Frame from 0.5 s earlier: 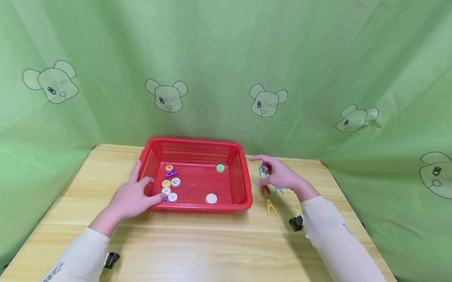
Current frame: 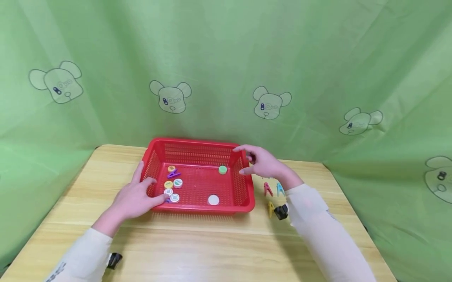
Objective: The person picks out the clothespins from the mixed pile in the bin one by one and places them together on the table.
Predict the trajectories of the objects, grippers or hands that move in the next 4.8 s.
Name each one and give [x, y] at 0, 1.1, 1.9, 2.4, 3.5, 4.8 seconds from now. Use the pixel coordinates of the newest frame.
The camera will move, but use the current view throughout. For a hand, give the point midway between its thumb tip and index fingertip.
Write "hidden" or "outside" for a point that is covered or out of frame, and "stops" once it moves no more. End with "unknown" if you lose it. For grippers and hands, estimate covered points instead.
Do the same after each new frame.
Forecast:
right hand: [247, 161] [219, 155] [205, 155] [199, 164] [194, 180] [191, 175]

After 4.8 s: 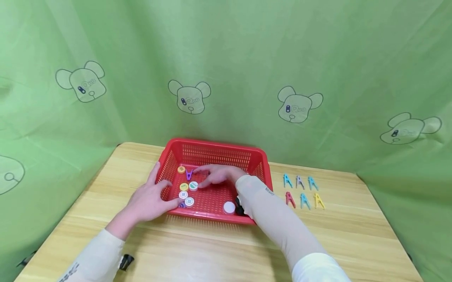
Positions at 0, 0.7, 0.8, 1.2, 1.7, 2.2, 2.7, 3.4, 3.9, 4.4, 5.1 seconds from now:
dark purple clothespin: [189, 175] [188, 172] [187, 172] [188, 172] [188, 172] [188, 172] [188, 171] [191, 168] [197, 166] [207, 164] [215, 155]
right hand: [207, 179] [203, 173] [202, 173] [200, 170] [200, 171] [199, 171] [200, 170] [204, 168] [209, 165] [220, 163] [228, 155]

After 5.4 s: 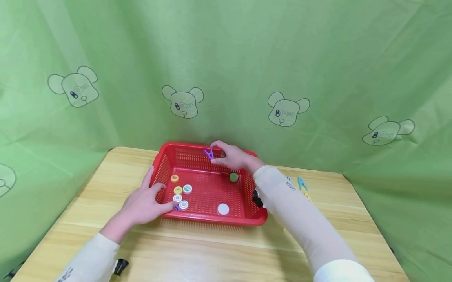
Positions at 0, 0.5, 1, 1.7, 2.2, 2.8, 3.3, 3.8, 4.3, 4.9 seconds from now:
dark purple clothespin: [209, 154] [219, 152] [232, 153] [241, 160] [248, 164] [259, 170] [270, 176] [279, 185] [287, 196] [294, 205]
right hand: [222, 154] [231, 152] [244, 153] [253, 160] [261, 164] [271, 170] [282, 176] [291, 186] [299, 196] [307, 206]

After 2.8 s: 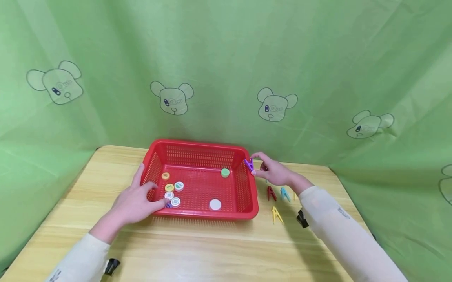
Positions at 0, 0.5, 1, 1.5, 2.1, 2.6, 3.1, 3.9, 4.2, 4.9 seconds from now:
dark purple clothespin: [250, 165] [261, 171] [269, 180] [277, 190] [284, 199] [289, 208] stops
right hand: [262, 165] [272, 171] [281, 180] [289, 189] [296, 199] [300, 207] stops

